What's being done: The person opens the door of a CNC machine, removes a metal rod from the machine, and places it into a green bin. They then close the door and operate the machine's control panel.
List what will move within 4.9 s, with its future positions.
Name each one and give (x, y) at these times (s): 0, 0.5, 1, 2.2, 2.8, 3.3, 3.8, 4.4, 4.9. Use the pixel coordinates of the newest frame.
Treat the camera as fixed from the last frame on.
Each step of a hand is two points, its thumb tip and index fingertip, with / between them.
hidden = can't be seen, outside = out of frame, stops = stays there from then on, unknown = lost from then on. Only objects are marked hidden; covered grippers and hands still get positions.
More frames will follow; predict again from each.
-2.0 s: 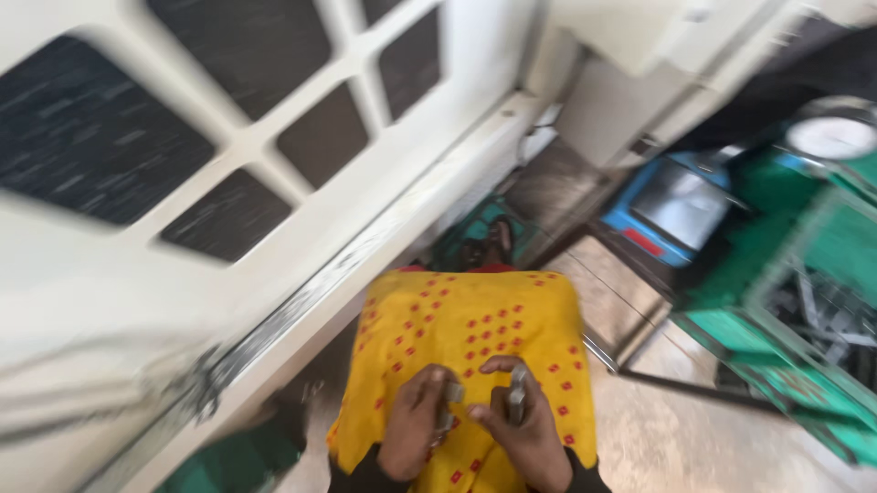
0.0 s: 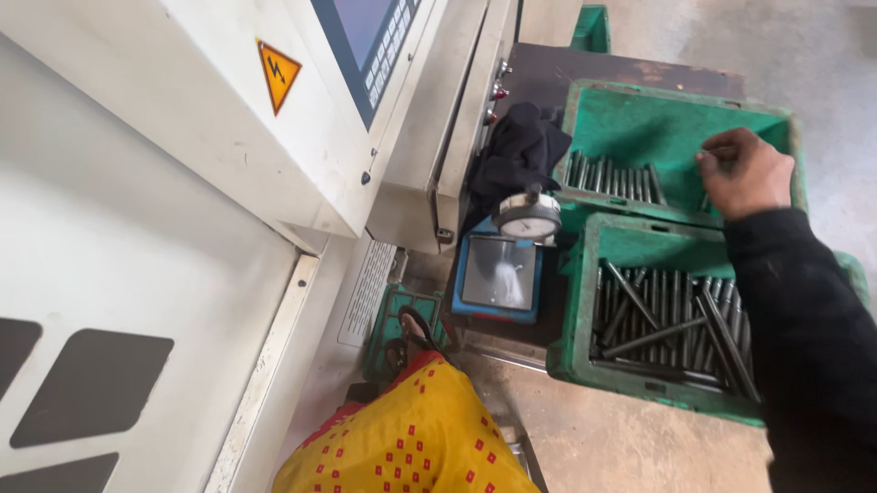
machined steel rod: (707, 199) (691, 207) (691, 207) hidden hidden hidden hidden hidden hidden
flat metal snap gauge: hidden hidden hidden outside outside outside outside (399, 226) (379, 190)
steel rod: hidden hidden (676, 279) (674, 276) outside outside outside outside outside
steel rod: hidden hidden hidden (670, 286) outside outside outside outside outside
right hand: (696, 163)/(705, 160) (622, 314)/(629, 298) (660, 294)/(673, 279) (649, 291)/(653, 288) outside outside outside (436, 223)/(436, 203) (405, 257)/(417, 222)

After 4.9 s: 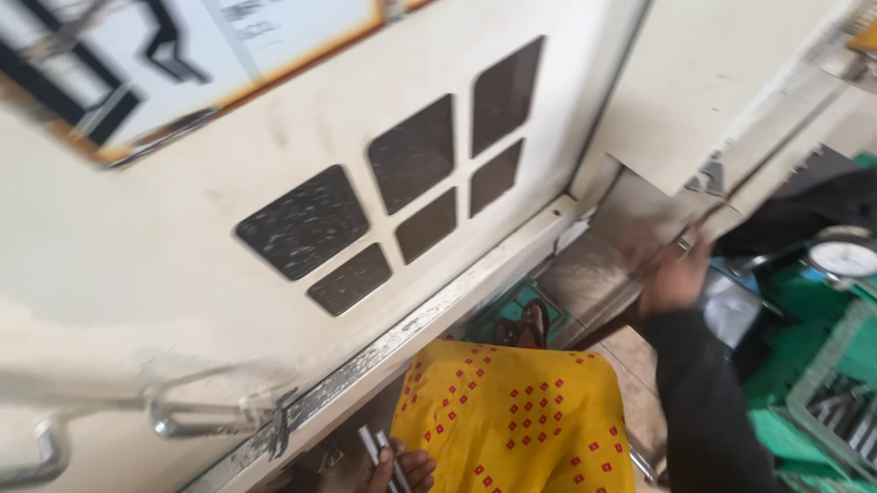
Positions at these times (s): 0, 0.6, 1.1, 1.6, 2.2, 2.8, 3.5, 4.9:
steel rod: (373, 451) (398, 466) (390, 487) (398, 491) (369, 423) (359, 374) (360, 377) (369, 399)
steel rod: (392, 460) (422, 457) (405, 477) (408, 481) (510, 468) (590, 466) (784, 375) hidden
left hand: (381, 441)/(398, 443) (406, 463)/(419, 437) (368, 469)/(386, 447) (377, 472)/(398, 453) (376, 436)/(382, 405) (358, 378)/(362, 359) (355, 374)/(357, 359) (360, 402)/(354, 386)
right hand: (655, 244)/(680, 225) outside outside/(437, 477) outside/(430, 491) (478, 491)/(467, 478) (561, 449)/(554, 432) (750, 347)/(760, 341) (686, 312)/(688, 309)

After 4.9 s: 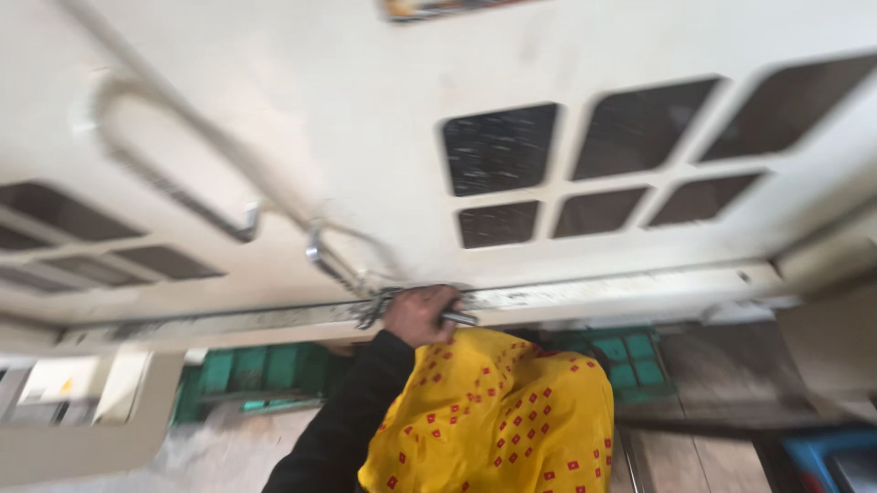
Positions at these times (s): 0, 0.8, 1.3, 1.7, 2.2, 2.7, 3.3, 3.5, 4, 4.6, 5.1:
steel rod: (458, 318) (454, 321) (179, 260) (236, 223) (229, 213) (223, 206) (211, 191) (216, 167) (258, 220) (230, 211) (231, 193)
steel rod: hidden hidden (417, 314) (372, 287) (372, 281) (368, 281) (374, 268) (367, 261) (385, 294) (383, 279) (380, 265)
left hand: (450, 315)/(453, 300) (455, 321)/(456, 309) (190, 233)/(168, 181) (253, 206)/(262, 180) (241, 199)/(239, 163) (232, 197)/(243, 166) (217, 185)/(237, 165) (222, 168)/(250, 158) (266, 215)/(263, 185) (242, 194)/(259, 179) (253, 182)/(280, 179)

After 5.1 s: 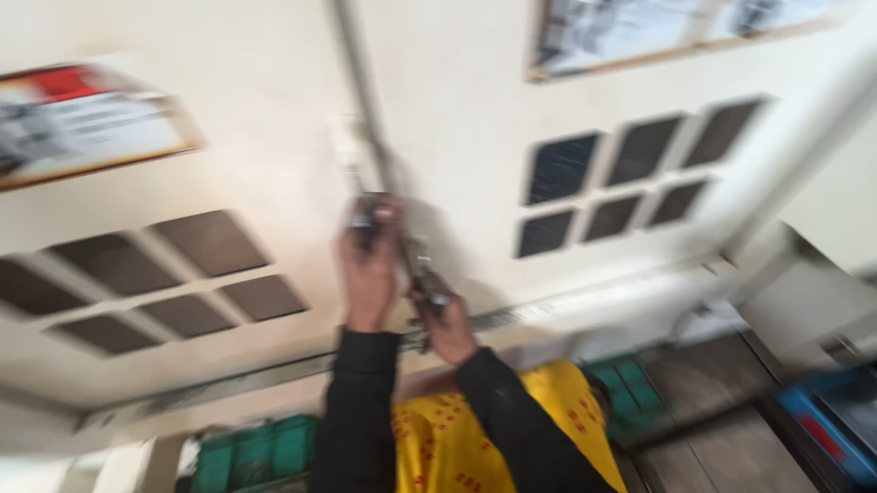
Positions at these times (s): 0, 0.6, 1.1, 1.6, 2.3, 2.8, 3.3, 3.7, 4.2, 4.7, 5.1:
right hand: (420, 294)/(414, 288) (409, 291)/(406, 288) (400, 297)/(399, 295) (405, 299)/(402, 293) stops

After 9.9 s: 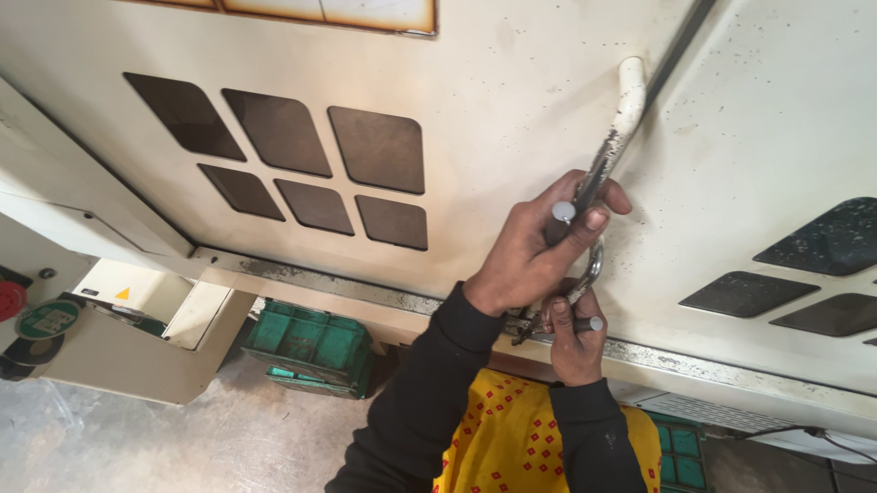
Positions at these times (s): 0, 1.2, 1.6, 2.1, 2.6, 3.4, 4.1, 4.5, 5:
steel rod: (559, 220) (530, 219) (532, 218) (532, 217) (530, 218) (533, 217) (534, 225) (534, 226) (526, 229)
white sliding machine door with long handle: (364, 100) (340, 95) (342, 95) (341, 94) (341, 95) (347, 94) (347, 95) (347, 92) (339, 95)
left hand: (607, 218)/(621, 208) (571, 200)/(583, 195) (571, 199)/(585, 192) (573, 198)/(586, 186) (573, 200)/(584, 189) (579, 197)/(590, 191) (580, 204)/(590, 199) (579, 204)/(590, 199) (571, 211)/(586, 202)

